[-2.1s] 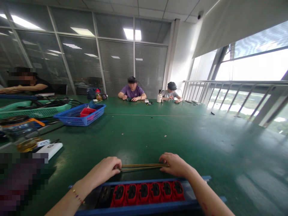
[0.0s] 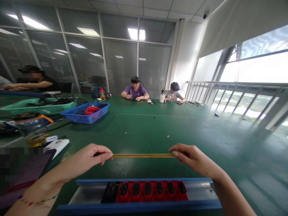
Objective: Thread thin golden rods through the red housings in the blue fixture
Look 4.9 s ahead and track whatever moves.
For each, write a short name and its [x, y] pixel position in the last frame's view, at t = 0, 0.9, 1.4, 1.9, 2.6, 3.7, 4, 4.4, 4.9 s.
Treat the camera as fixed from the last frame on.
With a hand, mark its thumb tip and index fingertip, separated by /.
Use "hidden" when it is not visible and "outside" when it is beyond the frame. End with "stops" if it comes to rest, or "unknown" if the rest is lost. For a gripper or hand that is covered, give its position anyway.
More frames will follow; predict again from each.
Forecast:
thin golden rod: [143, 154] [143, 183] [143, 184] [145, 182] [150, 165] [144, 159] stops
thin golden rod: [143, 155] [143, 185] [143, 187] [142, 186] [144, 186] [143, 185] [148, 180] [154, 161] [145, 161]
thin golden rod: [143, 157] [143, 188] [143, 189] [140, 189] stops
left hand: [113, 154]/[108, 162] [107, 187]/[110, 182] [107, 186]/[106, 183] [111, 177]/[108, 181] [111, 156]/[113, 154] [116, 161]/[118, 163] [116, 160]/[118, 163] [116, 160]/[119, 163] [121, 162]/[119, 164]
right hand: [174, 154]/[170, 154] [180, 194]/[176, 180] [180, 195]/[178, 181] [181, 194]/[178, 179] [188, 173]/[183, 165] [193, 182]/[184, 188] [189, 172]/[180, 177] [198, 161]/[190, 164] [172, 159]/[170, 161]

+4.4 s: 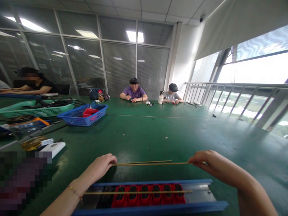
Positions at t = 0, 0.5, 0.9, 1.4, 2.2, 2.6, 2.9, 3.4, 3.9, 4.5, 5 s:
thin golden rod: [143, 162] [142, 162] [141, 163] [136, 164] [137, 164] [141, 164] [139, 166] [141, 162] [142, 165] [142, 187] [141, 188]
thin golden rod: [150, 164] [142, 164] [141, 165] [136, 165] [137, 165] [141, 165] [139, 166] [141, 162] [142, 167] [142, 189] [140, 191]
thin golden rod: [138, 193] [138, 193] [138, 193] [138, 193] [143, 170] [143, 166] [139, 168] [141, 163] [142, 168] [142, 191] [141, 193]
left hand: [112, 164]/[115, 166] [118, 166]/[116, 167] [117, 163]/[116, 166] [99, 196]/[102, 192] [103, 167]/[102, 173] [115, 166]/[116, 168] [114, 167]/[118, 166] [115, 166]/[116, 167] [115, 161]/[112, 167] [105, 188]/[112, 178] [102, 192]/[105, 187]
right hand: [194, 163]/[187, 166] [169, 161]/[167, 163] [167, 163]/[166, 163] [166, 164]/[165, 164] [167, 158]/[165, 162] [165, 169]/[164, 164] [169, 168]/[163, 168] [168, 160]/[162, 157] [175, 175]/[170, 169] [176, 202]/[169, 178] [176, 207]/[168, 180]

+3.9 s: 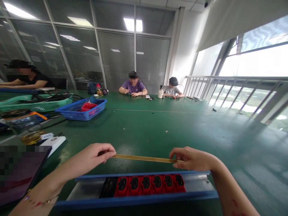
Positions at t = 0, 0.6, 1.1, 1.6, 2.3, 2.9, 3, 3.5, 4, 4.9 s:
thin golden rod: [144, 157] [144, 177] [143, 178] [141, 177] [151, 158] [145, 154] [144, 155] [145, 156] [141, 157] [137, 157]
thin golden rod: [144, 158] [144, 179] [143, 181] [142, 180] [141, 181] [140, 180] [140, 181] [149, 157] [141, 159] [137, 158]
thin golden rod: [144, 160] [144, 181] [143, 183] [140, 183] [139, 184] [139, 184] [139, 184] [139, 184] [139, 184] [146, 175]
left hand: [116, 153]/[113, 159] [108, 179]/[115, 169] [105, 182]/[107, 178] unknown
right hand: [177, 166]/[172, 161] [178, 191]/[171, 169] [177, 195]/[169, 170] [176, 191]/[171, 172] [182, 160]/[176, 150] [182, 175]/[178, 181] [180, 174]/[177, 179] [187, 156]/[185, 159] [167, 156]/[166, 158] [165, 150]/[164, 154]

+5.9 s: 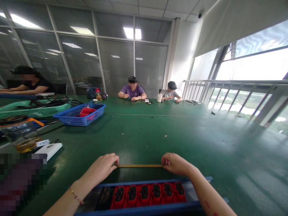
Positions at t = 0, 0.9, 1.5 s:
thin golden rod: [140, 165] [139, 159] [143, 186]
thin golden rod: [140, 166] [139, 160] [143, 188]
thin golden rod: [140, 167] [139, 161] [144, 189]
left hand: [114, 166]/[117, 166] [109, 163]/[112, 164] [108, 184]/[110, 181]
right hand: [167, 166]/[163, 166] [171, 162]/[167, 163] [178, 180]/[179, 180]

